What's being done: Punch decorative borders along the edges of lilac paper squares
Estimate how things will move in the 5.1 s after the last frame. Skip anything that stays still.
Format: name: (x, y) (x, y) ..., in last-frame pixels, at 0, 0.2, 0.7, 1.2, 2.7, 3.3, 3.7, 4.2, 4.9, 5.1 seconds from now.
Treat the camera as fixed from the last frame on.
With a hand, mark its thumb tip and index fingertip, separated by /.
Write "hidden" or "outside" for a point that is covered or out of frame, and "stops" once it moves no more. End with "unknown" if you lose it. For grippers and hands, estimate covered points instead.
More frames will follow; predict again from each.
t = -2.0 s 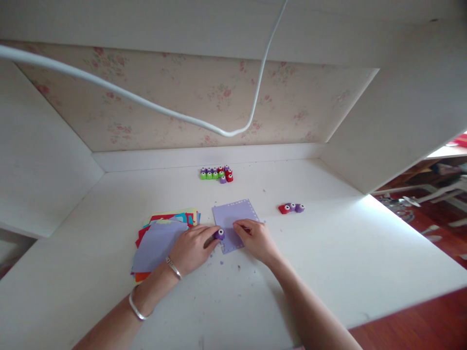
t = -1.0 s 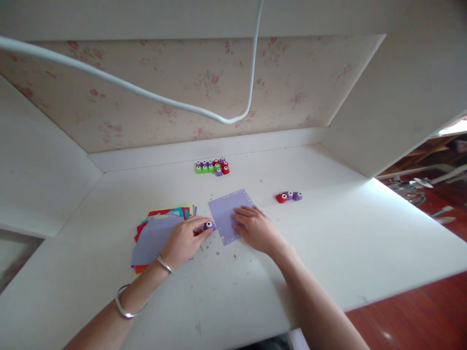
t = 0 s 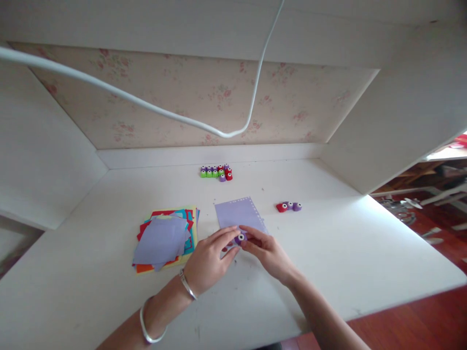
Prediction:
purple craft punch: (240, 239) (269, 227) (285, 222) (274, 207) stops
purple craft punch: (222, 178) (222, 178) (222, 178) (222, 178) (213, 204) (206, 227) stops
left hand: (235, 247)/(241, 235) (233, 251)/(234, 259) (229, 251)/(222, 267) (227, 248)/(219, 264) (215, 201)/(215, 201) (210, 231)/(210, 220) stops
right hand: (243, 242)/(238, 230) (270, 230)/(266, 224) (285, 220)/(288, 223) (274, 209)/(279, 217) (236, 245)/(232, 233) (250, 237)/(233, 223) (239, 240)/(224, 233) (240, 238)/(225, 231) (239, 239)/(223, 232) (237, 240)/(221, 234)

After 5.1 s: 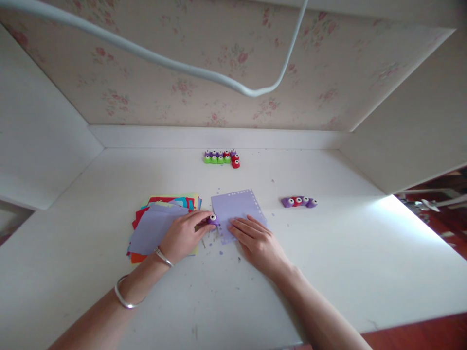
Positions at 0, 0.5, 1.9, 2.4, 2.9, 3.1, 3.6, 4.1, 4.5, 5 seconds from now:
right hand: (243, 237)/(226, 229) (236, 240)/(224, 230) (229, 248)/(223, 236) stops

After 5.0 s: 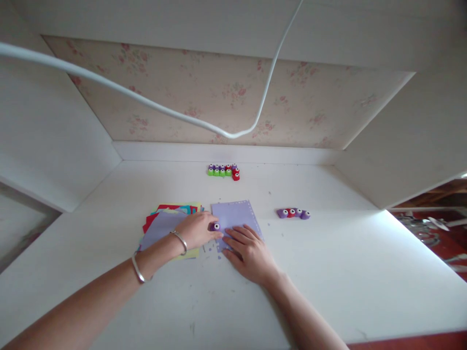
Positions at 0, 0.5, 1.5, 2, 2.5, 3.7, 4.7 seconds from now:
purple craft punch: (215, 227) (203, 227) (270, 238) (278, 214) (270, 211) (274, 208) (274, 208)
red craft punch: (236, 176) (236, 176) (236, 176) (236, 176) (236, 176) (210, 215) (209, 222)
left hand: (221, 232)/(218, 227) (206, 229)/(206, 225) (229, 256)/(236, 247) (219, 250)/(226, 246) (231, 190)/(233, 187) (210, 215)/(213, 211) (209, 226)/(213, 218)
right hand: (227, 251)/(222, 241) (227, 251)/(222, 240) (268, 244)/(268, 233) (276, 216)/(280, 212) (271, 213)/(273, 208) (246, 231)/(241, 224) (247, 246)/(230, 224)

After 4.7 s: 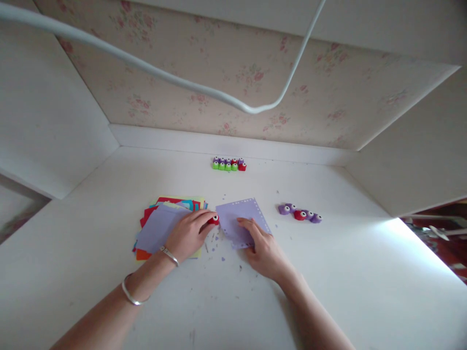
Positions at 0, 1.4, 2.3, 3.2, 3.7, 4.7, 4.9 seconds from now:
red craft punch: (214, 220) (218, 222) (219, 225) stops
left hand: (214, 225)/(218, 216) (216, 227)/(220, 218) (218, 227)/(224, 221) (222, 219)/(219, 229) (224, 221)/(220, 229) unknown
right hand: (254, 249)/(237, 223) (242, 245)/(223, 229) (226, 253)/(223, 231) (226, 253)/(224, 232) (226, 253)/(224, 232) (229, 249)/(227, 232) (229, 248)/(226, 232)

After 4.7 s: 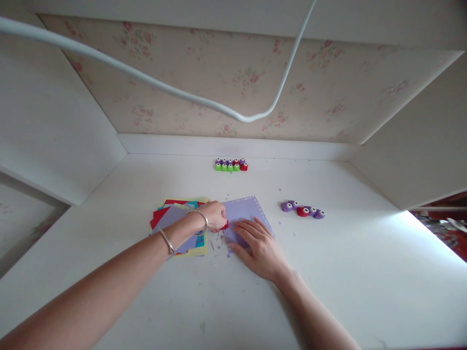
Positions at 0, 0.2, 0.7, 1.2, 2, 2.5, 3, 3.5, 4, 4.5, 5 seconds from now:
red craft punch: (223, 226) (224, 226) (223, 225) (221, 225) (234, 242) (292, 234) (330, 219) stops
green craft punch: (218, 166) (218, 166) (218, 166) (218, 166) (218, 166) (218, 166) (218, 166) (218, 166) (216, 169) (215, 171) (217, 219)
right hand: (233, 246)/(230, 230) (233, 245)/(230, 231) (236, 243)/(233, 231) (239, 240)/(236, 232) (237, 247)/(233, 232) (292, 238)/(291, 227) (330, 215)/(334, 216) (329, 217)/(334, 216) (346, 218)/(344, 218) (348, 224)/(343, 222) (233, 251)/(231, 223)

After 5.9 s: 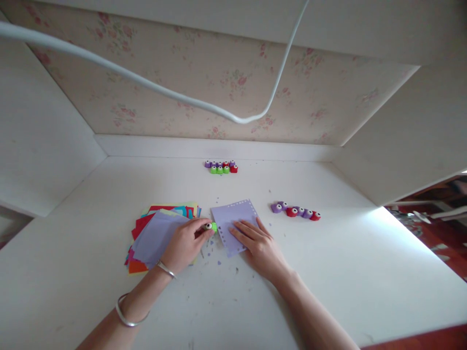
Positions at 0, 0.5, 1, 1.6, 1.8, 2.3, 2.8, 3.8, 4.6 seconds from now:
right hand: (249, 242)/(229, 230) (247, 243)/(228, 233) (245, 247)/(225, 234) (225, 267)/(223, 239) (226, 265)/(223, 240) (227, 263)/(223, 239) stops

